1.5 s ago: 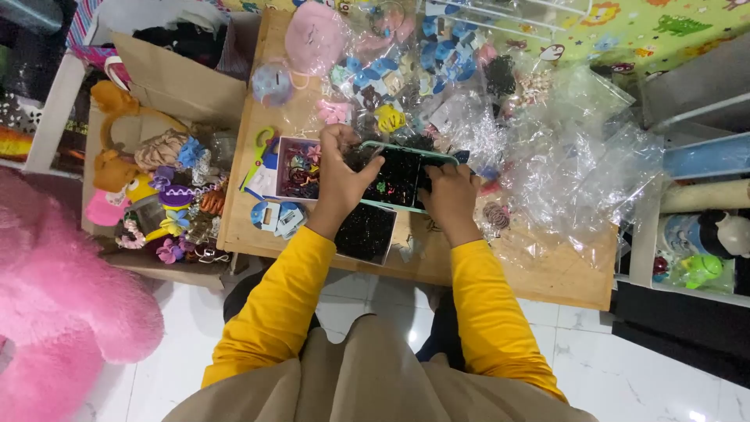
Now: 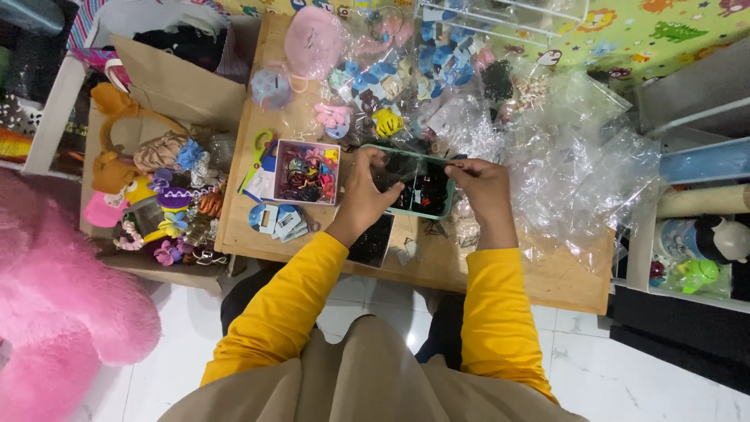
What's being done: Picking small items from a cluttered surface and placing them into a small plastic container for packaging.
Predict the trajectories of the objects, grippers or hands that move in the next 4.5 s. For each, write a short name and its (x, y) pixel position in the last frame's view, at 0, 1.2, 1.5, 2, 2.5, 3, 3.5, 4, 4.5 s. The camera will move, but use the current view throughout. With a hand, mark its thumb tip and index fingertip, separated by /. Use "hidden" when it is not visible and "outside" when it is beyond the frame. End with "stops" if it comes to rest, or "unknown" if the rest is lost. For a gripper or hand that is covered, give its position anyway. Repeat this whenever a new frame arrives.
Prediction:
small clear bag of dark clips: (389, 173) (414, 189) (399, 182) (380, 166) (378, 168) (380, 169) (389, 174) (407, 184) (417, 194)
small black clip: (448, 170) (430, 177) hidden hidden hidden hidden hidden hidden hidden
small black clip: hidden hidden hidden hidden hidden hidden (440, 179) (467, 169) (431, 189)
left hand: (400, 185)/(380, 156) (426, 206)/(409, 177) (421, 192)/(403, 167) (404, 177)/(381, 144) (401, 176)/(378, 143) (403, 177)/(380, 145) (410, 186)/(386, 152) (416, 198)/(400, 160) (421, 206)/(413, 168)
right hand: (445, 168)/(449, 162) (440, 172)/(439, 169) (457, 170)/(459, 169) (442, 204)/(439, 181) (442, 186)/(439, 185) (445, 185)/(440, 190) (440, 181)/(444, 174) (467, 173)/(474, 162) (443, 195)/(442, 184)

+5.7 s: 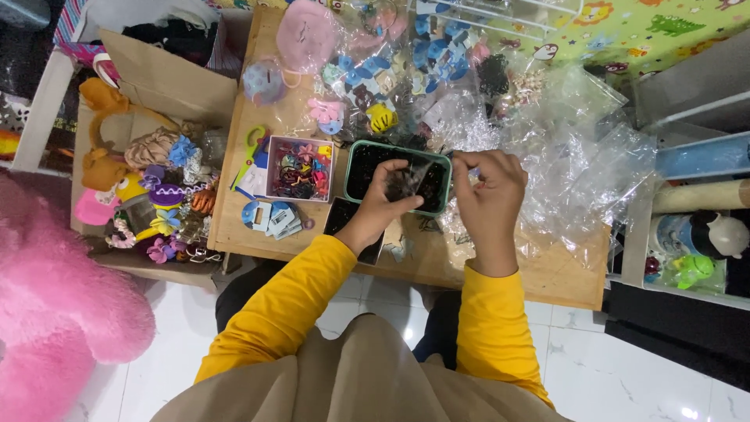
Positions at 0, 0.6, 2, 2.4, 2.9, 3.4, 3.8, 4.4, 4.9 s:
small clear bag of dark clips: (403, 183) (383, 166) (379, 166) (380, 166) (380, 166) (377, 167) (383, 170) (398, 180) (408, 187)
small black clip: hidden hidden hidden hidden hidden hidden (437, 168) (459, 159) (427, 176)
left hand: (418, 198)/(404, 166) (402, 180)/(386, 143) (399, 177)/(381, 141) (401, 177)/(382, 141) (402, 179)/(383, 142) (397, 180)/(377, 141) (406, 184)/(384, 145) (409, 193)/(393, 154) (419, 206)/(407, 164)
right hand: (458, 161)/(454, 158) (429, 192)/(430, 178) (418, 181)/(420, 176) (439, 181)/(436, 172) (428, 178)/(429, 172) (432, 176)/(434, 173) (438, 170)/(441, 164) (462, 160)/(467, 156) (435, 179)/(437, 168)

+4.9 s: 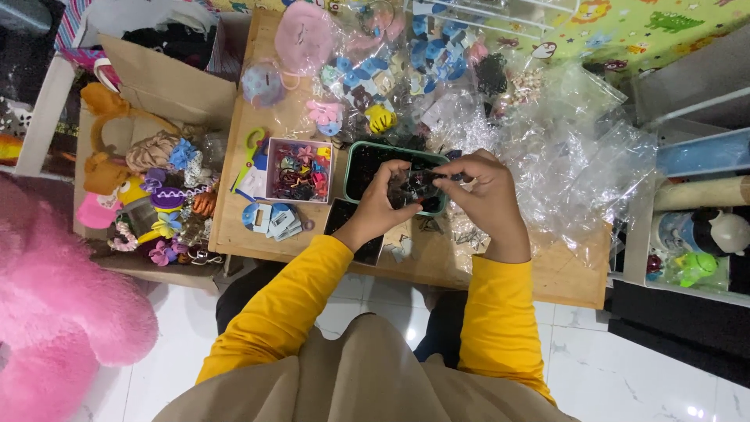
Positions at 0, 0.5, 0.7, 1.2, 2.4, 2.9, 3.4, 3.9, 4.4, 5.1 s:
small clear bag of dark clips: (409, 188) (408, 191) (407, 190) (392, 179) (401, 176) (400, 172) (410, 181) (405, 183) stops
left hand: (420, 206)/(407, 165) (423, 208)/(411, 164) (424, 207)/(411, 165) (360, 164)/(387, 149) (407, 188)/(402, 161) (398, 178)/(396, 161) (395, 172)/(402, 166) (391, 164)/(399, 165) (392, 161)/(402, 162) (395, 165)/(410, 163)
right hand: (435, 180)/(438, 168) (427, 184)/(423, 184) (424, 176)/(428, 176) (393, 205)/(419, 168) (423, 176)/(428, 175) (421, 176)/(427, 180) (415, 204)/(422, 169) (400, 210)/(412, 199) (404, 208)/(411, 195) (404, 212)/(408, 190)

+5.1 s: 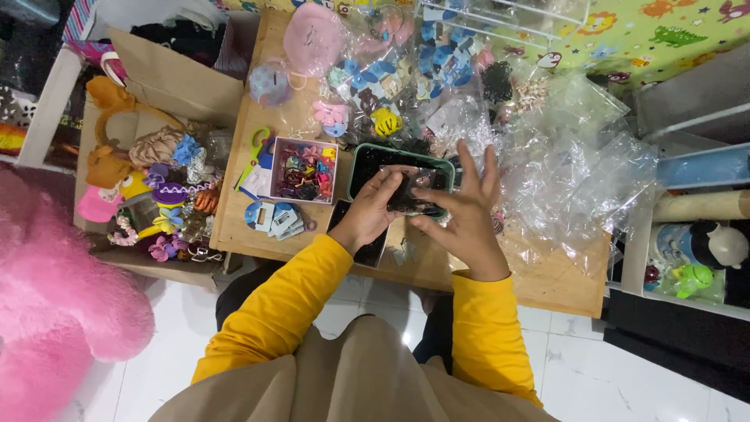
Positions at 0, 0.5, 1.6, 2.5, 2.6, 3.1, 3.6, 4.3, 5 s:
small clear bag of dark clips: (410, 191) (417, 194) (356, 141) (366, 150) (366, 150) (372, 155) (393, 178) (410, 186) (414, 190)
small black clip: hidden hidden hidden hidden hidden (432, 175) (460, 169) (430, 185) hidden
left hand: (402, 168)/(416, 167) (405, 191)/(414, 175) (352, 140)/(343, 125) (363, 149)/(357, 128) (364, 149)/(358, 128) (365, 148)/(364, 133) (377, 161)/(384, 159) (387, 167)/(397, 168) (395, 175)/(409, 171)
right hand: (409, 216)/(413, 194) (424, 212)/(429, 189) (431, 186)/(436, 170) (438, 181)/(436, 182) (436, 181)/(435, 182) (436, 179)/(439, 171) (461, 179)/(467, 169) (438, 192)/(439, 181) (429, 184)/(428, 182)

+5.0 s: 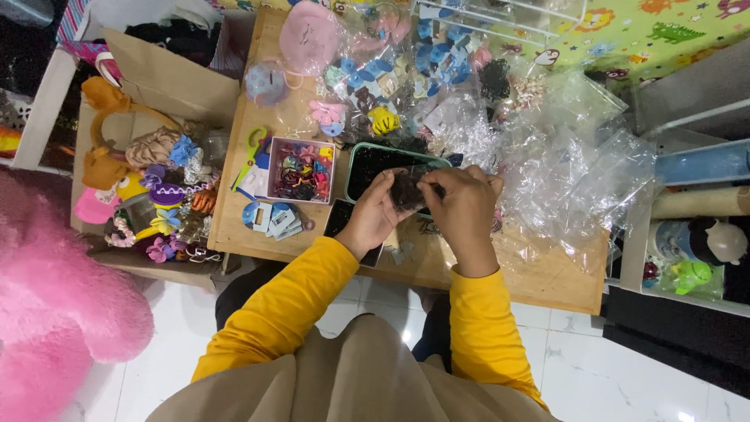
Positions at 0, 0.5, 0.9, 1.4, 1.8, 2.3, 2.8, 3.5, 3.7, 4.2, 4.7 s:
small clear bag of dark clips: (410, 189) (409, 184) (413, 187) (415, 189) (417, 185) (367, 153) (364, 152) (367, 155) (370, 155) (383, 169) (409, 186)
small black clip: hidden hidden hidden hidden hidden hidden hidden hidden hidden (440, 180) (464, 175)
left hand: (392, 174)/(405, 170) (386, 167)/(397, 164) (398, 172)/(404, 171) (400, 176)/(408, 172) (395, 172)/(400, 170) (349, 138)/(358, 132) (344, 139)/(354, 133) (349, 141)/(356, 133) (351, 143)/(357, 137) (367, 155)/(371, 154) (386, 170)/(395, 169)
right hand: (425, 183)/(424, 181) (401, 206)/(420, 189) (402, 209)/(420, 186) (405, 215)/(424, 185) (438, 194)/(448, 179) (445, 194)/(448, 184) (442, 195)/(444, 183) (443, 190)/(443, 186) (439, 189)/(443, 184) (436, 186)/(444, 181) (462, 182)/(472, 179)

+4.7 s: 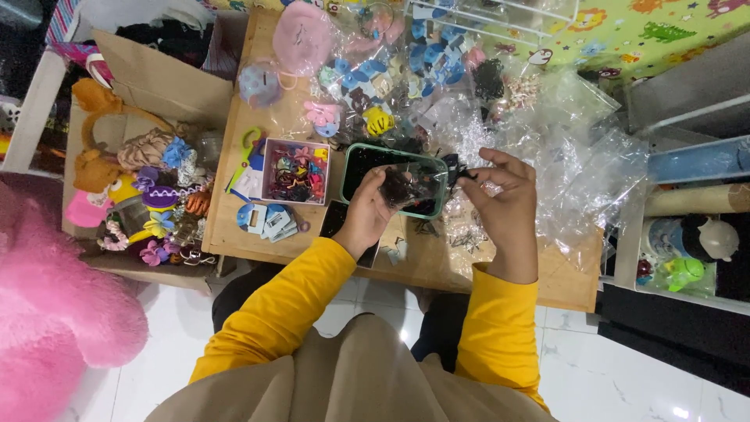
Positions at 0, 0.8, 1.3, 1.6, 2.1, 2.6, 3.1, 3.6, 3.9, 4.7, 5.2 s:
small clear bag of dark clips: (405, 186) (413, 193) (417, 193) (419, 197) (416, 184) (415, 199) (417, 198) (416, 211) (416, 196) (412, 187) (409, 188)
left hand: (382, 170)/(391, 169) (396, 178)/(407, 178) (401, 184)/(411, 175) (412, 197)/(418, 179) (416, 198)/(410, 177) (421, 215)/(424, 187) (422, 212)/(427, 186) (424, 221)/(433, 204) (415, 201)/(424, 179) (407, 187)/(415, 166) (392, 169)/(406, 161)
right hand: (459, 182)/(468, 179) (422, 199)/(428, 186) (440, 197)/(437, 194) (445, 203)/(431, 191) (425, 199)/(430, 190) (437, 206)/(430, 203) (433, 210)/(434, 199) (424, 206)/(419, 199) (466, 181)/(467, 166) (436, 173)/(435, 175) (428, 173)/(430, 171)

